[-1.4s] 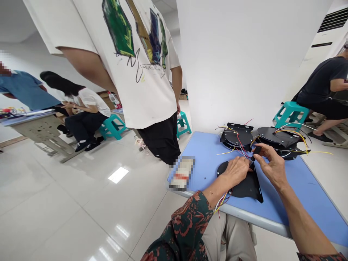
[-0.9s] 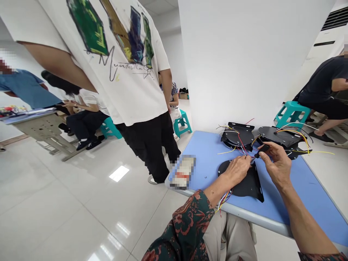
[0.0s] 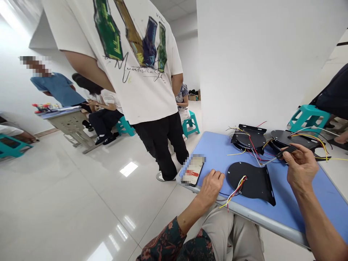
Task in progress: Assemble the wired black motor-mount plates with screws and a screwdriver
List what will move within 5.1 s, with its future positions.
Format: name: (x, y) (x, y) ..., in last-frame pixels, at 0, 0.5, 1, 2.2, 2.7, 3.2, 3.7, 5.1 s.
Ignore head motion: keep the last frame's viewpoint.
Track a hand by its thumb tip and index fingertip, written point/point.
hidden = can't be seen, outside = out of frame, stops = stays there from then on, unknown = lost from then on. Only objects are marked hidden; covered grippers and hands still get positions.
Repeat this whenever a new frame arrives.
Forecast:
black wired motor-mount plate: (250, 181) (250, 181) (248, 179) (250, 178) (257, 184) (252, 187) stops
black-handled screwdriver: (283, 153) (283, 153) (279, 154) (274, 155) (273, 157) (271, 157) (271, 157) (269, 156)
left hand: (219, 180)/(221, 180) (219, 177)/(223, 179) (277, 210)/(268, 189) (250, 204)/(260, 199) (251, 173)/(256, 171) (254, 167)/(264, 168) (255, 167)/(264, 168) (262, 166)/(265, 168)
right hand: (282, 152)/(292, 144) (281, 153)/(291, 145) (281, 153)/(289, 146) (273, 154)/(280, 145) (272, 156)/(275, 148) (270, 155)/(271, 149) (270, 155)/(271, 149) (267, 155)/(266, 149)

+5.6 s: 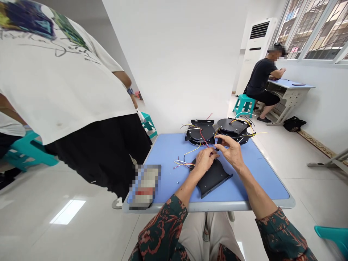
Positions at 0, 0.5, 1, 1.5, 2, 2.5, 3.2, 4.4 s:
black-handled screwdriver: (219, 144) (220, 143) (219, 143) (219, 143) (217, 143) (217, 143) (217, 144) (227, 138)
right hand: (217, 144)/(215, 138) (216, 144)/(216, 136) (216, 143)/(216, 135) (217, 143)/(217, 134) (216, 143)/(217, 133) (217, 143)/(217, 134) (215, 144)/(217, 136) (228, 138)/(228, 130)

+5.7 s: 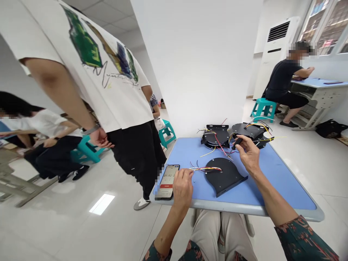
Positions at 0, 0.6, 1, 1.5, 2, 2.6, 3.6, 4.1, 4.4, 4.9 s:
black wired motor-mount plate: (224, 175) (229, 176) (229, 178) (230, 180) (229, 180) (230, 181) (232, 180) (234, 180) (235, 176) (234, 179)
black-handled screwdriver: (236, 144) (236, 144) (232, 148) (231, 149) (231, 149) (231, 148) (228, 147) stops
left hand: (193, 173)/(195, 173) (225, 193)/(233, 188) (226, 192)/(231, 189) (222, 160)/(227, 159) (224, 161)/(228, 160) (224, 161)/(229, 159) (227, 159)/(230, 159) (233, 160)/(230, 160) (234, 160)/(231, 160) (229, 160)/(229, 159)
right hand: (235, 145)/(236, 137) (235, 145)/(235, 137) (232, 147)/(228, 141) (232, 147)/(228, 141) (230, 147)/(228, 141) (229, 146)/(229, 140) (228, 148)/(227, 141) (226, 145)/(230, 139) unknown

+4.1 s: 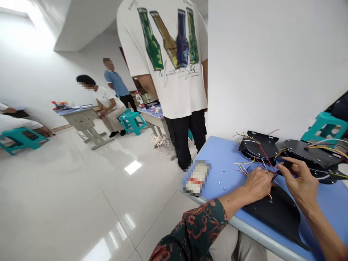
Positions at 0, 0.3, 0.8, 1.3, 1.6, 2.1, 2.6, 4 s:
left hand: (277, 184)/(273, 182) (278, 185)/(272, 182) (271, 181)/(271, 181) (268, 178)/(272, 181) (268, 179)/(270, 182) (269, 179)/(270, 181) (269, 178)/(271, 182) (271, 180)/(271, 182)

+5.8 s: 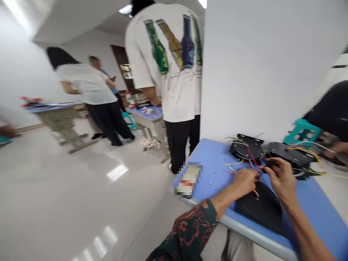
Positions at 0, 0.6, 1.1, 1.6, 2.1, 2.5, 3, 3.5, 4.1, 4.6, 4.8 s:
black wired motor-mount plate: (260, 204) (259, 207) (260, 204) (260, 204) (263, 208) (263, 213) (259, 213) (259, 214) (260, 214) (265, 211) (261, 208)
black-handled screwdriver: (267, 167) (269, 166) (278, 166) (274, 166) (274, 167) (265, 169) stops
left hand: (258, 181)/(261, 182) (259, 181)/(259, 181) (228, 177)/(229, 179) (220, 185)/(222, 183) (261, 225)/(260, 225) (258, 233)/(252, 225) (247, 187)/(252, 183) (248, 188)/(254, 185) (249, 187)/(255, 186) (283, 250)/(269, 224) (272, 245)/(271, 228)
right hand: (267, 166)/(271, 158) (268, 167)/(269, 157) (277, 167)/(284, 156) (273, 167)/(278, 158) (274, 169)/(277, 160) (263, 170)/(262, 162) (264, 171)/(263, 162) (263, 171)/(262, 162) (262, 172)/(259, 163) (262, 171)/(262, 162) (264, 172)/(262, 163)

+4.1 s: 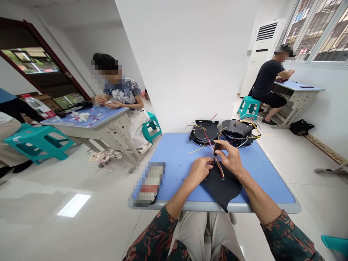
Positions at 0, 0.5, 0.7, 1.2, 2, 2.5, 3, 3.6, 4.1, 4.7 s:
black-handled screwdriver: (216, 149) (218, 148) (217, 148) (218, 149) (222, 149) (222, 148) (222, 150) (223, 149) (223, 150) (226, 151)
left hand: (211, 166)/(216, 163) (235, 208)/(226, 191) (229, 207)/(228, 193) (218, 196)/(221, 187) (218, 162)/(221, 163) (219, 159)/(221, 163) (221, 160)/(221, 162) stops
right hand: (215, 150)/(212, 143) (216, 149)/(215, 141) (218, 149)/(215, 142) (217, 151)/(214, 144) (218, 148)/(217, 144) (217, 146)/(217, 142) (219, 149)/(216, 148) (220, 149)/(218, 145) (224, 150)/(219, 145) (227, 150)/(223, 145)

